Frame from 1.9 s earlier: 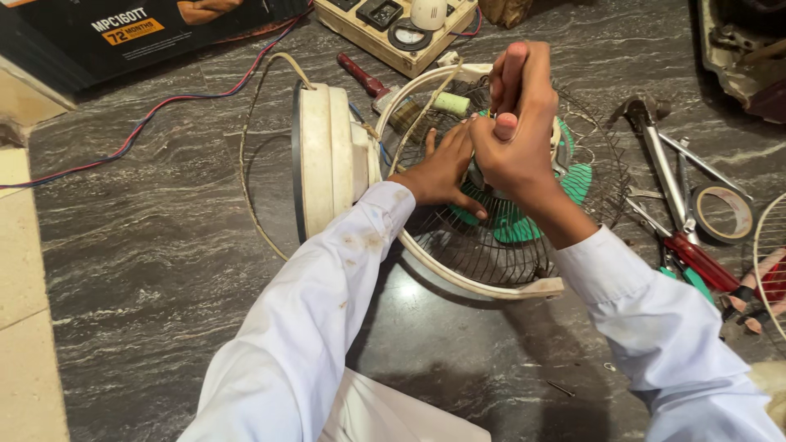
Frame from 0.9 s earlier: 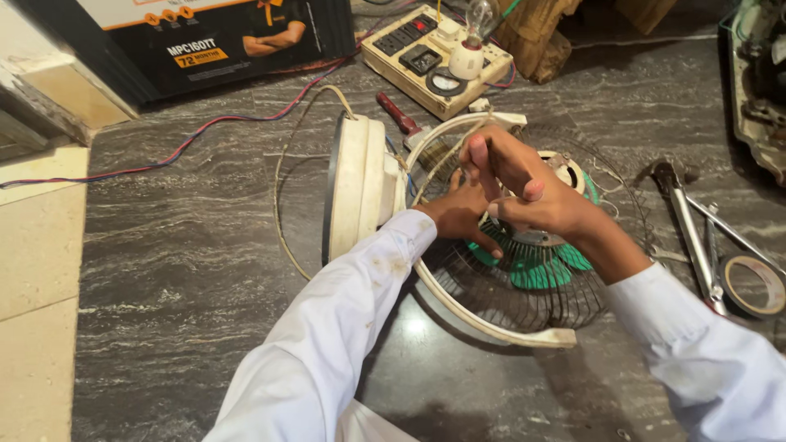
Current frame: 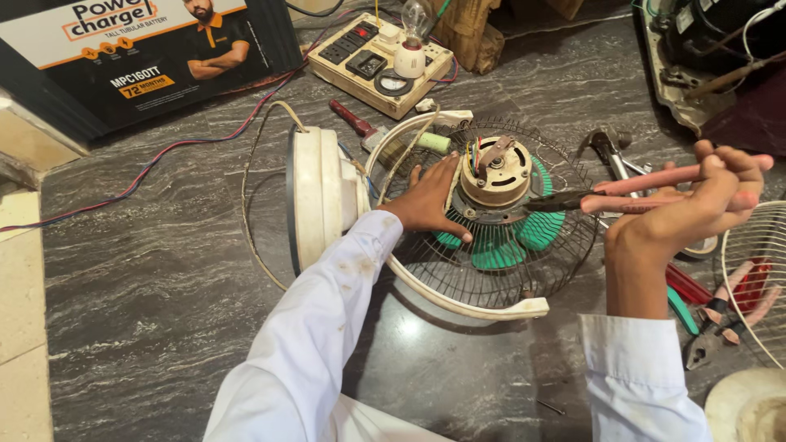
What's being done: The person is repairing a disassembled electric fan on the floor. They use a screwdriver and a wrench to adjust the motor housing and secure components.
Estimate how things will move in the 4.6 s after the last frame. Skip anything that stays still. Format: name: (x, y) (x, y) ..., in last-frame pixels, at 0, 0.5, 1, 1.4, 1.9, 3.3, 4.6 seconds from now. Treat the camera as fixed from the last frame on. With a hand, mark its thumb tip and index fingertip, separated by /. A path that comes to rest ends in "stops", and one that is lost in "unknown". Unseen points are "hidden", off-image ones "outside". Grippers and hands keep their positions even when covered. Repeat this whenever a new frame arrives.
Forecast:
white electric fan with green blades: (442, 206) (431, 209) (432, 209) (438, 212) (435, 211) (430, 194) (419, 195)
long pink-handled pliers: (614, 196) (600, 169) (646, 183) (633, 203) (622, 204) (614, 213) (595, 293)
left hand: (468, 242)/(453, 154) (472, 219)/(451, 155) (458, 188)/(456, 156) (492, 192)/(467, 142) (524, 203)/(493, 139) (469, 211)/(475, 135) (508, 188)/(484, 181)
right hand: (714, 165)/(718, 152) (644, 130)/(679, 90) (732, 134)/(740, 109) (696, 134)/(711, 116) (687, 141)/(688, 123) (705, 157)/(707, 151) (588, 229)/(609, 218)

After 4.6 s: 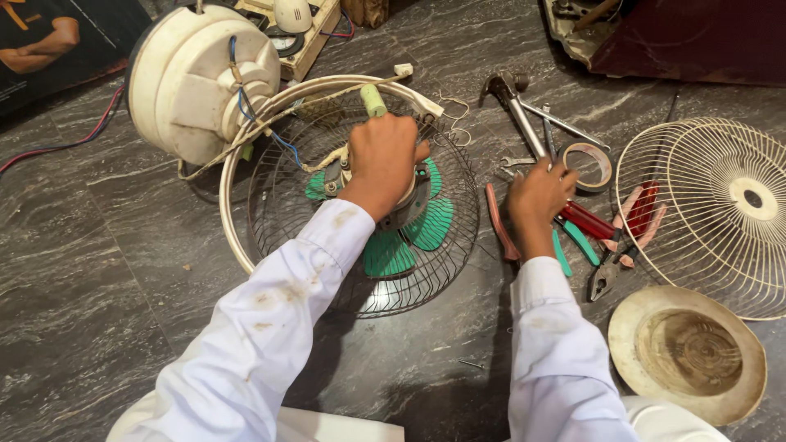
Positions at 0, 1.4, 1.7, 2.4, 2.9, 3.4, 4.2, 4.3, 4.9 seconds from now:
white electric fan with green blades: (338, 172) (337, 184) (351, 198) (364, 207) (359, 201) (368, 194) (376, 178) stops
small silver open-ended wrench: (510, 173) hidden hidden (537, 172) (517, 154) (474, 114) (407, 204) (405, 205) (399, 211)
red-handled screwdriver: (580, 217) (567, 225) (578, 220) (552, 233) stops
left hand: (427, 150)/(402, 146) (420, 184)/(424, 129) (438, 161)/(416, 115) (441, 134)/(405, 106) (429, 124)/(394, 95) (423, 158)/(410, 93) (434, 141)/(415, 77) (434, 141)/(416, 74) (434, 143)/(411, 66)
right hand: (517, 177)/(534, 163) (525, 189)/(545, 177) (525, 185)/(553, 176) (532, 178)/(547, 174) (536, 193)/(560, 174) (503, 103)/(511, 103) (443, 190)/(443, 203) stops

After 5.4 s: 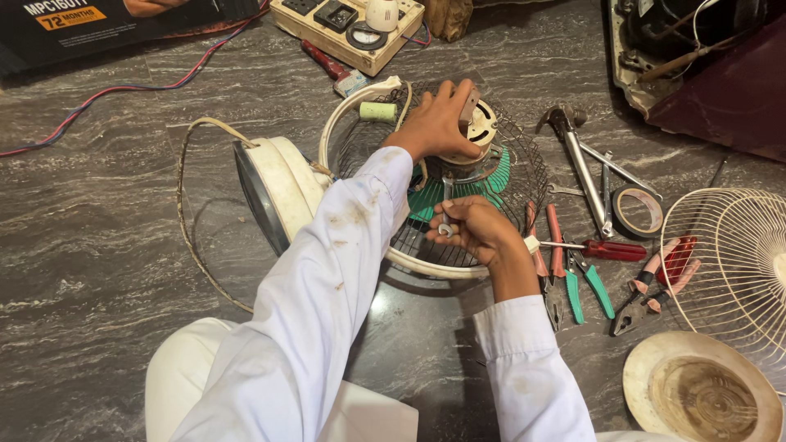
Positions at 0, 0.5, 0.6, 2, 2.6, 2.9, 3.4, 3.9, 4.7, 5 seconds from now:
small silver open-ended wrench: (447, 204) (452, 200) (452, 201) (443, 213) (442, 203) (446, 200) (516, 191) (454, 219) (460, 218) (468, 212)
left hand: (475, 158)/(469, 80) (475, 158)/(472, 83) (474, 157)/(471, 85) (480, 165)/(474, 93) (473, 167)/(470, 94) (481, 166)/(477, 93) (483, 172)/(479, 92) (487, 171)/(486, 101) stops
right hand: (447, 201)/(438, 212) (450, 200)/(442, 213) (449, 200)/(443, 212) (443, 201)/(431, 203) (435, 209)/(431, 208) (438, 212)/(437, 211) (506, 201)/(504, 211) (454, 208)/(441, 222) (457, 207)/(446, 216) (465, 205)/(456, 214)

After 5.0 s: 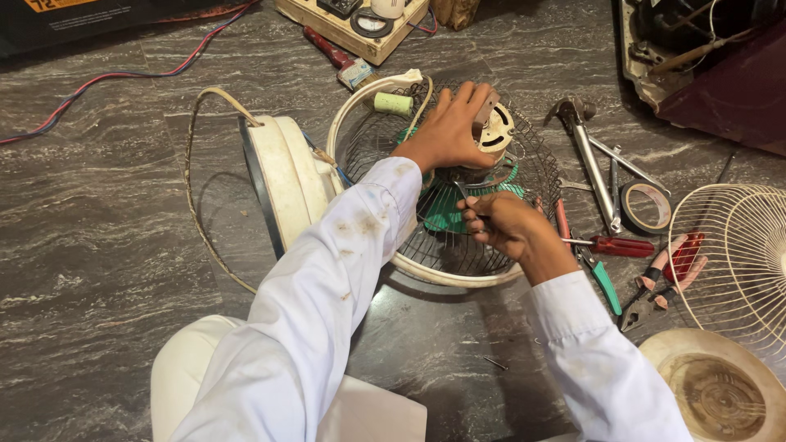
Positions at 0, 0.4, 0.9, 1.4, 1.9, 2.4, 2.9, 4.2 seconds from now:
white electric fan with green blades: (422, 176) (420, 176) (418, 175) (421, 175) (422, 175) (415, 177) (399, 176) (408, 173)
small silver open-ended wrench: (470, 205) (483, 198) (490, 197) (442, 210) (432, 200) (420, 187) (408, 193) (439, 187)
left hand: (490, 164)/(490, 90) (488, 165)/(490, 92) (487, 163)/(487, 91) (489, 163)/(489, 91) (491, 162)/(492, 94) (481, 165)/(480, 90) (467, 164)/(467, 91) (438, 97)/(440, 83)
right hand: (467, 199)/(458, 207) (491, 196)/(488, 206) (489, 188)/(482, 198) (445, 202)/(435, 206) (432, 190)/(419, 195) (421, 180)/(413, 171) (415, 183)/(410, 183) (444, 188)/(444, 172)

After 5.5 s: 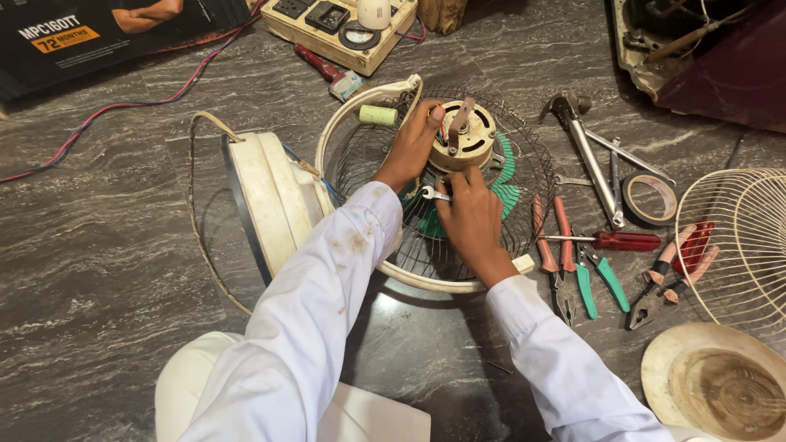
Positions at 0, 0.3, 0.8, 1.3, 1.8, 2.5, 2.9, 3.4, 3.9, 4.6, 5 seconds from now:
small silver open-ended wrench: (442, 196) (444, 195) (465, 198) (438, 212) (425, 207) (436, 211) (497, 182) (449, 183) (448, 180) (461, 178) (445, 200)
left hand: (438, 109)/(442, 106) (440, 110)/(443, 107) (453, 127)/(441, 100) stops
right hand: (437, 190)/(450, 184) (438, 189)/(451, 181) (465, 200)/(468, 195) (446, 204)/(441, 208) (434, 193)/(430, 201) (446, 195)/(440, 200) (503, 185)/(503, 183) (445, 193)/(454, 175) (449, 186)/(454, 180) (468, 190)/(469, 188) (445, 192)/(448, 201)

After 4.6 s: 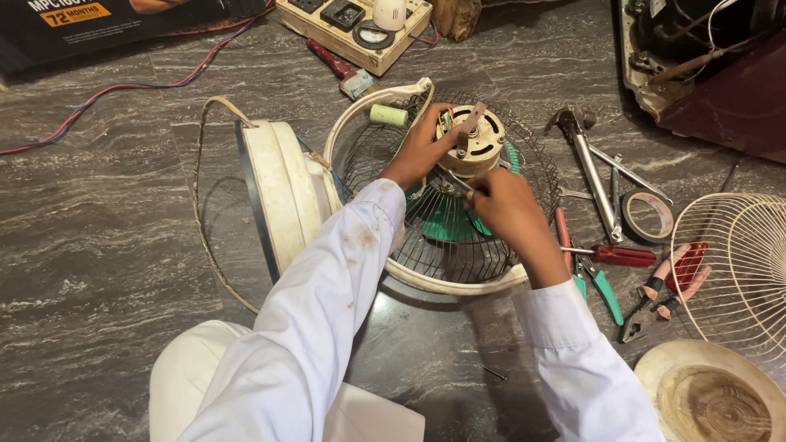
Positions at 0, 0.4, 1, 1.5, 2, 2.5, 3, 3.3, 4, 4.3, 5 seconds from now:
small silver open-ended wrench: (462, 183) (445, 204) (421, 209) (426, 211) (462, 217) (481, 190) (485, 191) (508, 194) stops
right hand: (468, 196)/(470, 194) (445, 197)/(448, 206) (430, 201)/(424, 207) (439, 200)/(435, 206) (462, 195)/(458, 204) (487, 188)/(487, 187) (497, 193)/(500, 184) (462, 193)/(464, 181) (453, 189)/(458, 186) stops

